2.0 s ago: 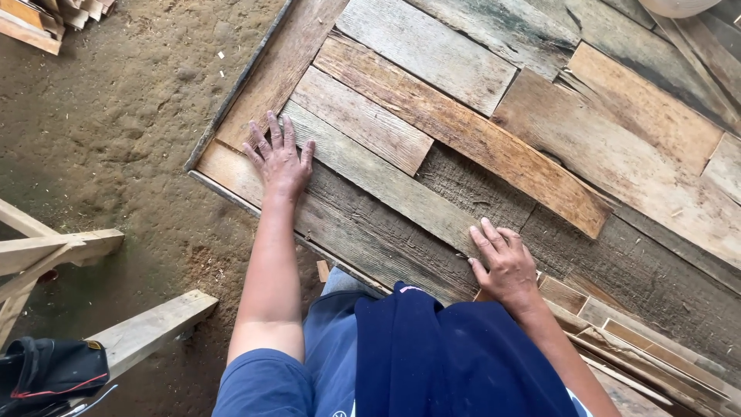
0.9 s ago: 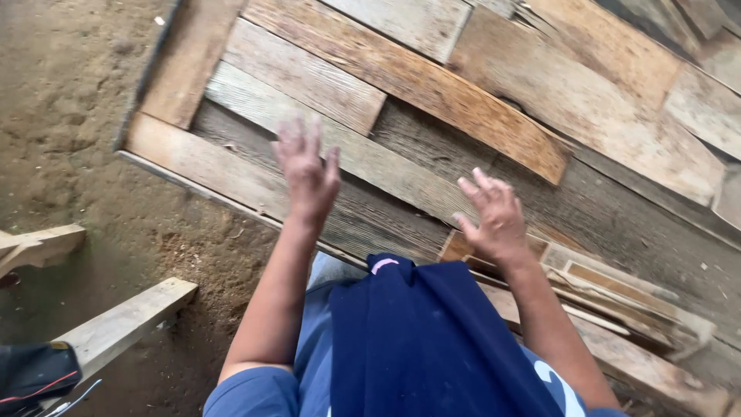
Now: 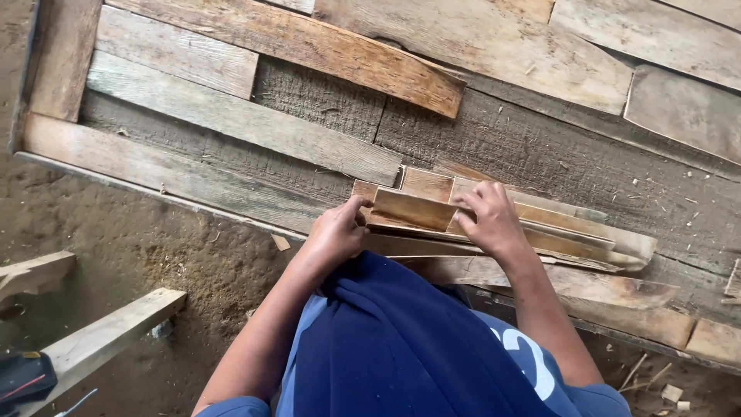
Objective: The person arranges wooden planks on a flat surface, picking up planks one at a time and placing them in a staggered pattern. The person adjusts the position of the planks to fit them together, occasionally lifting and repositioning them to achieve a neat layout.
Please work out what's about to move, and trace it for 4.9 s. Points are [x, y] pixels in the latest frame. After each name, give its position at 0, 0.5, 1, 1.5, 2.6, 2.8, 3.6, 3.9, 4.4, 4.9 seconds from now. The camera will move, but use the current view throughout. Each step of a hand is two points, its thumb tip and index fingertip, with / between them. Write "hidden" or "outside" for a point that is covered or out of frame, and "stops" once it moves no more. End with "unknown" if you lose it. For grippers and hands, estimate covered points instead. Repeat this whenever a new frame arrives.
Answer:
wide brown wood-grain plank: [475, 224] [476, 212] [493, 220] [518, 190] [382, 248] [372, 246] [397, 254] [416, 245] [424, 203] [372, 180]
long plank with knot hole: [550, 281] [550, 281] [550, 281] [550, 281] [550, 281] [550, 281] [550, 281] [550, 281] [550, 281] [566, 283]
left hand: [366, 231]/[370, 206] [373, 236]/[371, 213] [384, 245]/[386, 226] [390, 205]/[387, 198] [287, 216]/[298, 212] [267, 222]/[275, 213] [364, 246]/[366, 235] [383, 239]/[383, 231] [386, 191]/[379, 204] [305, 195]/[321, 183]
right hand: [459, 219]/[457, 203] [473, 202]/[476, 199] [456, 238]/[461, 233] [532, 204]/[525, 191] [519, 213]/[523, 211] [562, 197]/[559, 193] [490, 223]/[506, 195] [505, 224]/[514, 198] [571, 223]/[575, 204] [521, 287]/[529, 256]

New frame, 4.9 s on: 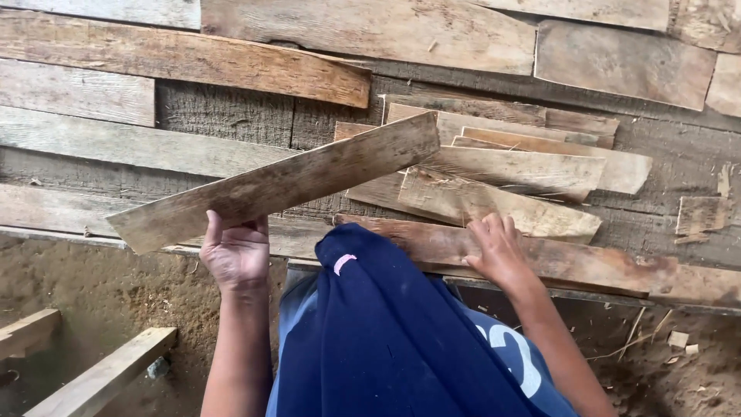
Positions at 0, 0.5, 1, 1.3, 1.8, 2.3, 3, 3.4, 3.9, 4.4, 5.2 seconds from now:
wide brown wood-grain plank: [278, 183] [323, 160] [310, 154] [297, 147] [280, 152] [265, 159] [261, 161] [255, 164] [243, 164] [244, 161] [248, 146]
long plank with knot hole: [504, 253] [589, 216] [585, 119] stops
short cream plank: [498, 208] [498, 208] [496, 206] [507, 157] [485, 229] stops
long pale ridged plank: [509, 170] [509, 170] [509, 170] [509, 170] [464, 166] [454, 177] [474, 177] stops
short orange-brown plank: [527, 141] [527, 141] [527, 141] [527, 141] [527, 141] [527, 141] [509, 159] [490, 161] [490, 161] [490, 161] hidden
left hand: [204, 211]/[223, 195] [233, 190]/[256, 173] [235, 185]/[258, 170] [210, 189]/[233, 170] [201, 197]/[223, 180] [189, 201]/[209, 183] [189, 202]/[212, 189] [180, 207]/[204, 194] [171, 210]/[192, 196] [177, 206]/[193, 192] [186, 187]/[201, 171]
right hand: [469, 264]/[471, 232] [527, 181]/[512, 175] [465, 222]/[451, 188] [514, 176]/[501, 148] [488, 182]/[488, 148] [493, 203]/[499, 192] [507, 151]/[512, 151] [515, 154]/[512, 156] [506, 157]/[507, 148] [498, 155]/[497, 109] [511, 171]/[508, 165]

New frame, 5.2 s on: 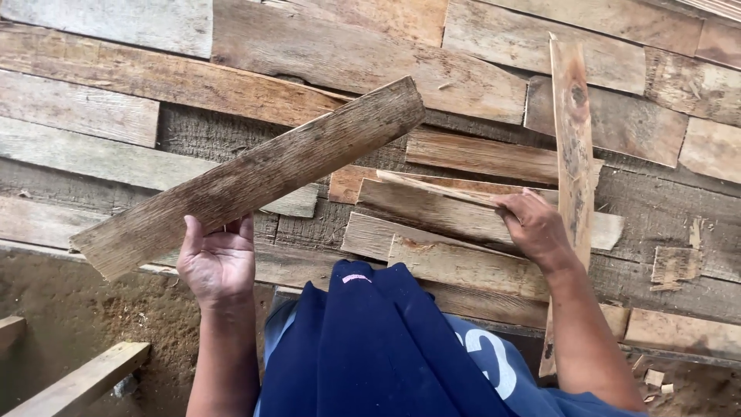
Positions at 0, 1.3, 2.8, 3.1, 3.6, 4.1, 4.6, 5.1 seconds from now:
wide brown wood-grain plank: [249, 177] [344, 221] [379, 136] [405, 130] [436, 140] [524, 163] stops
dark-speckled short plank: [446, 191] [439, 172] stops
long pale ridged plank: [469, 215] [469, 215] [469, 215] [469, 215] [469, 215] [469, 215] [455, 214] [468, 248]
long grey-green plank: [145, 166] [145, 166] [154, 169] [157, 168] [161, 163] stops
left hand: [183, 215]/[200, 199] [298, 214]/[300, 222] [210, 201]/[163, 164] [217, 200]/[163, 164] [222, 199]/[168, 163] [233, 198]/[213, 170] [362, 207]/[359, 176] [359, 229]/[368, 232]
right hand: [500, 213]/[497, 207] [429, 237]/[423, 199] [426, 233]/[464, 196] [445, 235]/[485, 200] [470, 245]/[511, 211] [493, 225]/[506, 206] [504, 225]/[509, 203] [517, 235]/[506, 217]

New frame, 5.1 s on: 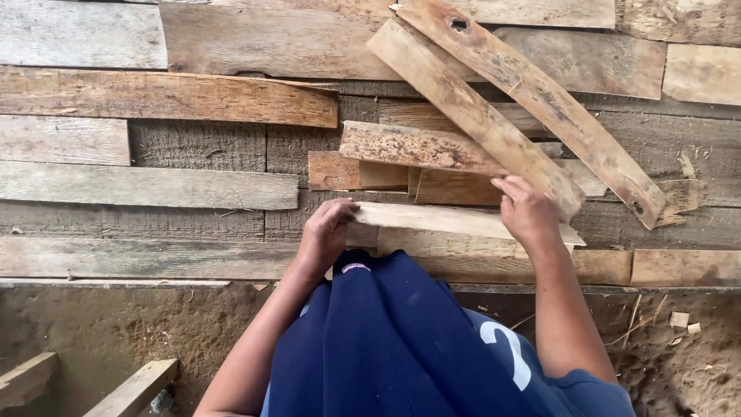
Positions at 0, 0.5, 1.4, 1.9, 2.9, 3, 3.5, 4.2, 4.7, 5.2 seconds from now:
short cream plank: [469, 246] [469, 246] [469, 246] [478, 240] [482, 159] stops
pale grey-beige plank: [367, 224] [367, 224] [367, 224] [367, 224] [442, 229] [444, 230] [461, 175] [445, 171] stops
dark-stained plank with split end: hidden hidden hidden hidden hidden hidden [443, 230] [448, 232] [350, 242] [195, 241]
dark-speckled short plank: [423, 148] [423, 148] [417, 139] [358, 142] stops
long pale ridged plank: [463, 221] [456, 228] [457, 220] [450, 197] [424, 193] stops
short orange-brown plank: [461, 188] [476, 199] [450, 202] [450, 202] hidden hidden hidden hidden hidden hidden
left hand: [345, 220]/[354, 221] [344, 231]/[353, 233] [355, 224]/[359, 223] [338, 197]/[345, 179] [339, 218]/[348, 200] [326, 213]/[334, 194] [328, 231]/[334, 212] [314, 212]/[305, 210] [215, 235]/[220, 232] [62, 252]/[60, 251]
right hand: [505, 201]/[492, 184] [500, 202]/[497, 191] [452, 173]/[447, 144] [452, 268]/[440, 227] [459, 239]/[450, 224] [447, 255]/[449, 221] [497, 188]/[502, 175] [464, 246]/[461, 234] [406, 269]/[392, 224] [279, 264]/[253, 221]

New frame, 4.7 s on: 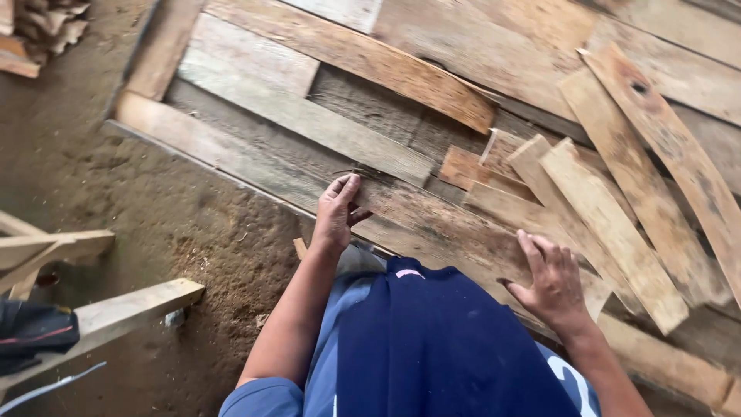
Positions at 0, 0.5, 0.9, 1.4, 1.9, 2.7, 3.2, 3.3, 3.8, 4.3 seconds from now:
dark-stained plank with split end: [469, 235] [329, 180] [273, 146] [264, 136] [259, 136] [262, 136] [245, 114] [271, 142] [282, 96] [443, 231]
left hand: [356, 179]/[357, 180] [231, 143]/[222, 143] [224, 140]/[209, 124] [222, 130]/[202, 116] [233, 130]/[200, 114] [234, 130]/[204, 115] [207, 107]/[216, 128] [224, 120]/[242, 130] [304, 107]/[316, 108] [441, 250]/[438, 250]
right hand: [505, 283]/[520, 234] [386, 230]/[388, 182] [307, 186]/[303, 149] [293, 176]/[290, 142] [317, 186]/[313, 150] [329, 187]/[323, 158] [322, 178]/[320, 165] [329, 195]/[327, 181] [426, 165]/[424, 150] [591, 150]/[598, 146]

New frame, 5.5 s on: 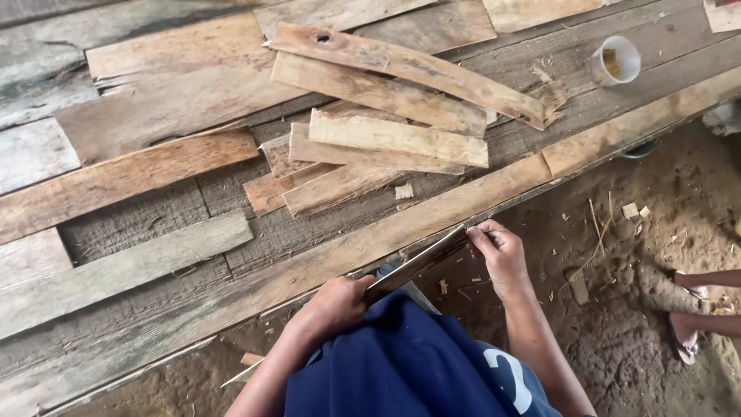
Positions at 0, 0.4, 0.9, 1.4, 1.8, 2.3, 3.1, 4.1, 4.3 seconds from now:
dark-stained plank with split end: [376, 290] [400, 244] [433, 168] [440, 139] [449, 129] [413, 183] [424, 116] [429, 127] [441, 117]
small ragged wood scrap: [549, 100] [549, 100] [558, 96] [576, 90] [531, 153] [531, 153] [531, 153] hidden hidden
left hand: [376, 296]/[366, 298] [404, 253]/[396, 252] [444, 173]/[434, 167] [445, 143]/[430, 111] [460, 126]/[448, 92] [437, 202]/[434, 211] [404, 179]/[393, 189] [408, 172]/[405, 174] [409, 162]/[401, 163]
right hand: [473, 229]/[471, 239] [585, 140]/[581, 149] [564, 105]/[553, 79] [592, 92]/[592, 85] [548, 101]/[544, 87] [469, 128]/[458, 110] [433, 97]/[431, 78] [453, 109]/[438, 76] [465, 106]/[449, 68]

